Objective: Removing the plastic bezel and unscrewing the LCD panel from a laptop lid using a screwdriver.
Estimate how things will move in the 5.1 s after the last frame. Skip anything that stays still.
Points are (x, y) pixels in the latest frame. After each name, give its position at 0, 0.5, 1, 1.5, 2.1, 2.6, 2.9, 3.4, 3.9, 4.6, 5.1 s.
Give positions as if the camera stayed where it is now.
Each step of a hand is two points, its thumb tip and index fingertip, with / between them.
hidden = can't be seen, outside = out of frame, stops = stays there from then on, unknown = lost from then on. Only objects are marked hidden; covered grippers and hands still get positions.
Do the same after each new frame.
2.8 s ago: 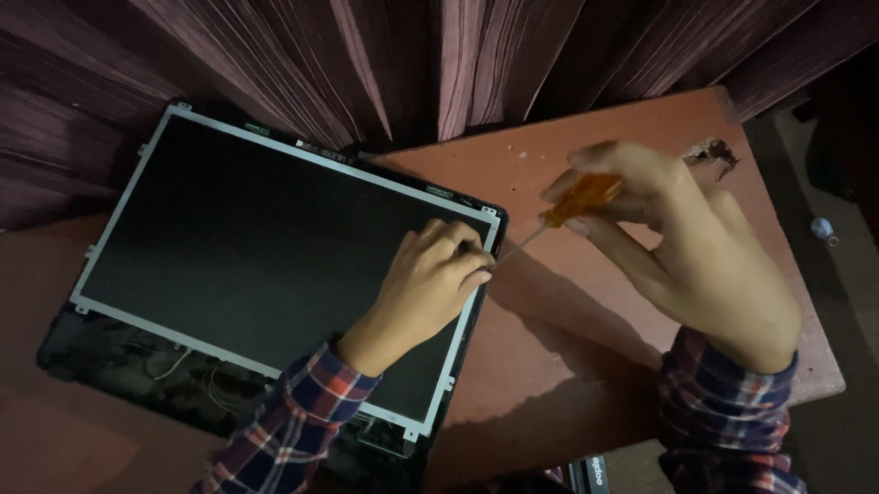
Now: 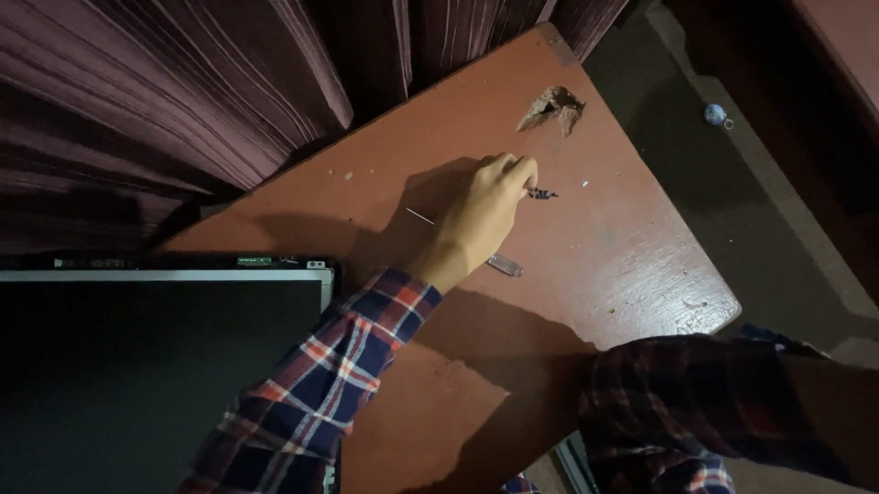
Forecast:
laptop lid with LCD panel: (130, 398) (130, 398) (95, 431) (78, 457) outside stops
orange-handled screwdriver: hidden hidden (653, 123) (142, 418) (198, 420) (206, 422) (205, 422) (206, 427) (220, 436) (210, 477) (244, 451)
left hand: (524, 191)/(529, 187) (518, 198)/(515, 190) (352, 413)/(322, 371) outside/(309, 474) outside/(191, 472) (256, 398)/(234, 374) (260, 402)/(238, 373) (258, 407)/(235, 376) (260, 408)/(234, 376) (265, 400)/(240, 366) (217, 468)/(116, 475)

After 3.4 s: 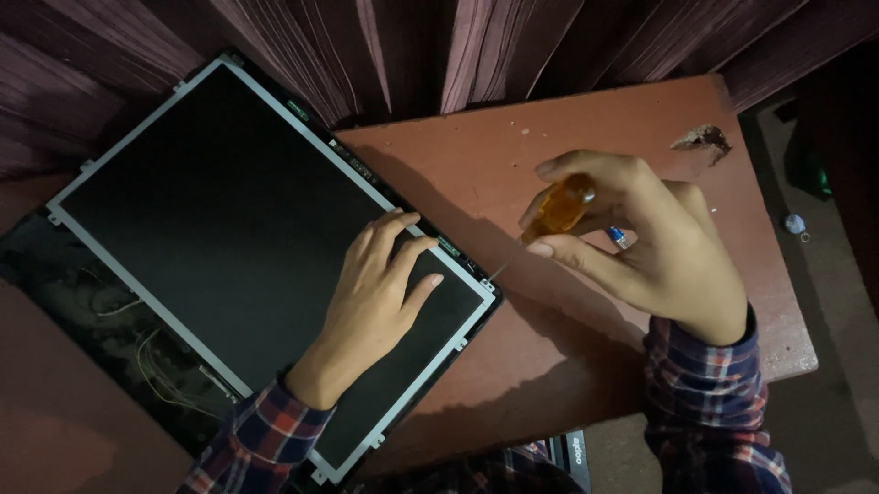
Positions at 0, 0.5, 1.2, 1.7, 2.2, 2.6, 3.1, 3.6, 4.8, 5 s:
orange-handled screwdriver: (551, 218) (540, 235) (530, 259) (533, 261) (529, 265) (527, 269) (523, 274) (519, 272) hidden hidden
left hand: (438, 278)/(433, 244) (437, 280)/(433, 244) (437, 278)/(431, 241) (495, 270)/(481, 226) (587, 268)/(628, 236) (589, 253)/(583, 237) (608, 281)/(596, 254) (583, 297)/(572, 252) (558, 300)/(611, 277) (559, 291)/(599, 274)
right hand: (535, 250)/(555, 172) (537, 258)/(557, 174) (512, 278)/(528, 229) (509, 293)/(518, 240) (556, 275)/(585, 276) (536, 291)/(575, 288) (538, 290)/(542, 285) (527, 299)/(522, 266) (530, 281)/(533, 207) (537, 294)/(524, 214)

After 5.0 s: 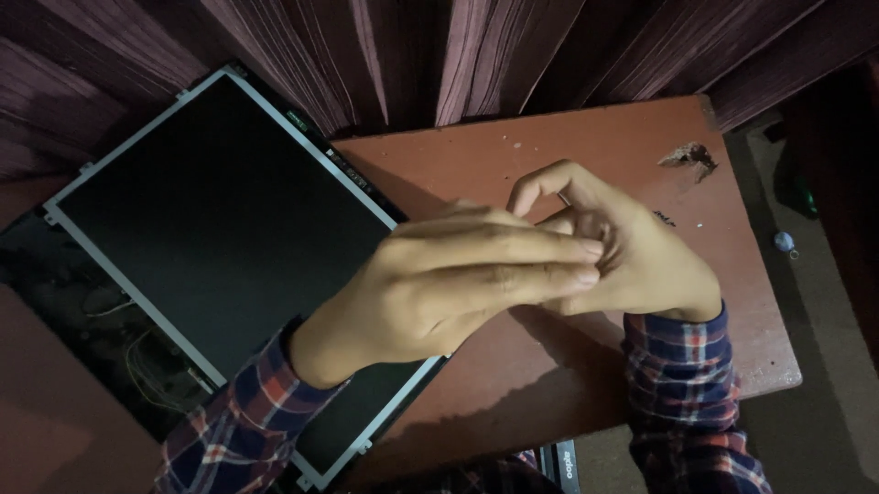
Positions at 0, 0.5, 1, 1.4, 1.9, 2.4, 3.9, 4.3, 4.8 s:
orange-handled screwdriver: hidden (513, 278) (523, 282) (532, 286) (544, 287) hidden (526, 277) (527, 294) hidden
left hand: (548, 292)/(585, 276) (565, 313)/(570, 245) (551, 286)/(572, 261) (565, 312)/(552, 265) (562, 307)/(534, 286) (524, 285)/(567, 262) (563, 307)/(564, 258) (567, 328)/(562, 282) (543, 300)/(581, 283)
right hand: (528, 297)/(517, 221) (519, 285)/(544, 208) (521, 308)/(535, 223) (532, 296)/(555, 225) (522, 315)/(527, 274) (520, 297)/(523, 226) (534, 302)/(556, 206) (527, 315)/(558, 230) (543, 292)/(576, 231)

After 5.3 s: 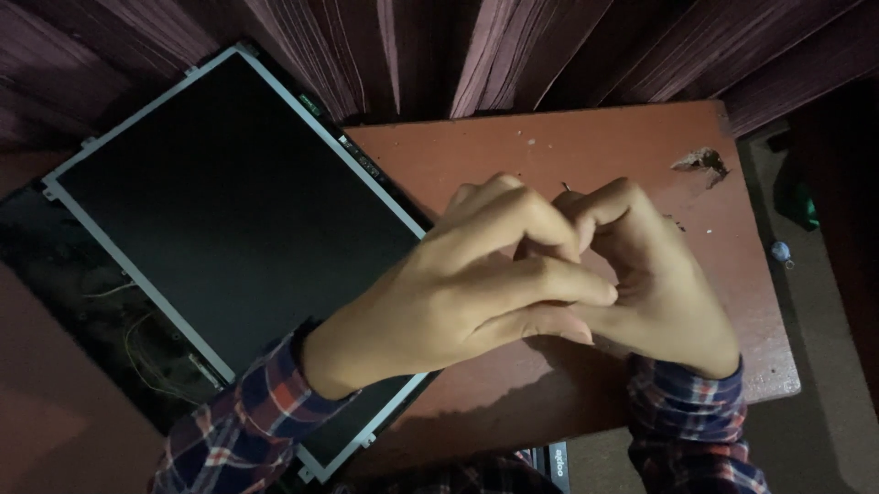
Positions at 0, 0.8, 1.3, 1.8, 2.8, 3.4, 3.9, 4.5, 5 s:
orange-handled screwdriver: hidden (530, 266) (542, 286) (540, 286) (535, 288) (566, 298) (542, 289) (537, 287) (579, 259)
left hand: (587, 337)/(607, 289) (575, 313)/(550, 252) (581, 318)/(585, 276) (572, 305)/(608, 285) (581, 321)/(595, 279) (563, 298)/(605, 285) (580, 335)/(554, 286) (588, 344)/(573, 279) (473, 270)/(478, 261)
right hand: (534, 310)/(580, 252) (538, 301)/(582, 235) (549, 310)/(587, 249) (549, 309)/(592, 250) (541, 319)/(571, 237) (562, 311)/(588, 237) (551, 314)/(571, 235) (530, 321)/(557, 294) (583, 287)/(583, 208)

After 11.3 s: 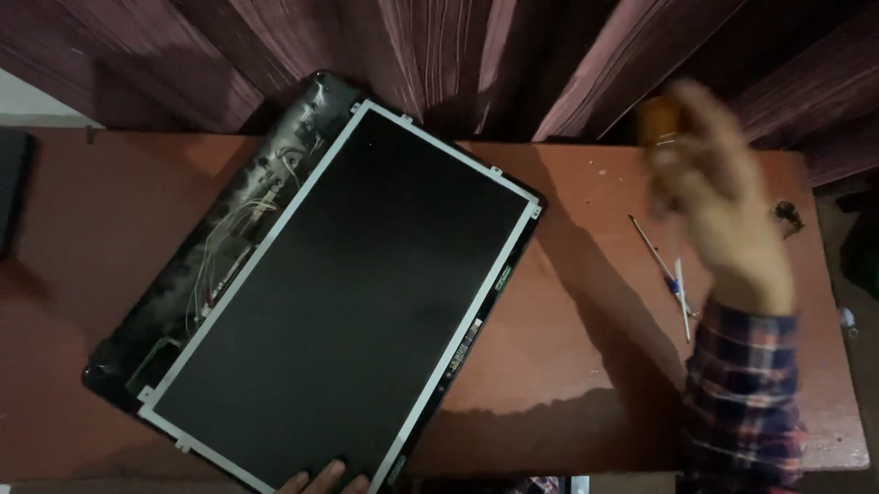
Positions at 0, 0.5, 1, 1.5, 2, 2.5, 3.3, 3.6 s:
laptop lid with LCD panel: hidden (313, 301) (304, 273) (294, 252) stops
orange-handled screwdriver: (666, 158) (553, 193) (521, 235) (637, 176) (593, 262) (579, 264) stops
right hand: (665, 161)/(674, 95) (515, 209)/(515, 207) (509, 281)/(502, 256) (632, 223)/(600, 195) (569, 286)/(624, 209) (559, 282)/(603, 221) (546, 284)/(591, 224) (553, 284)/(603, 220)

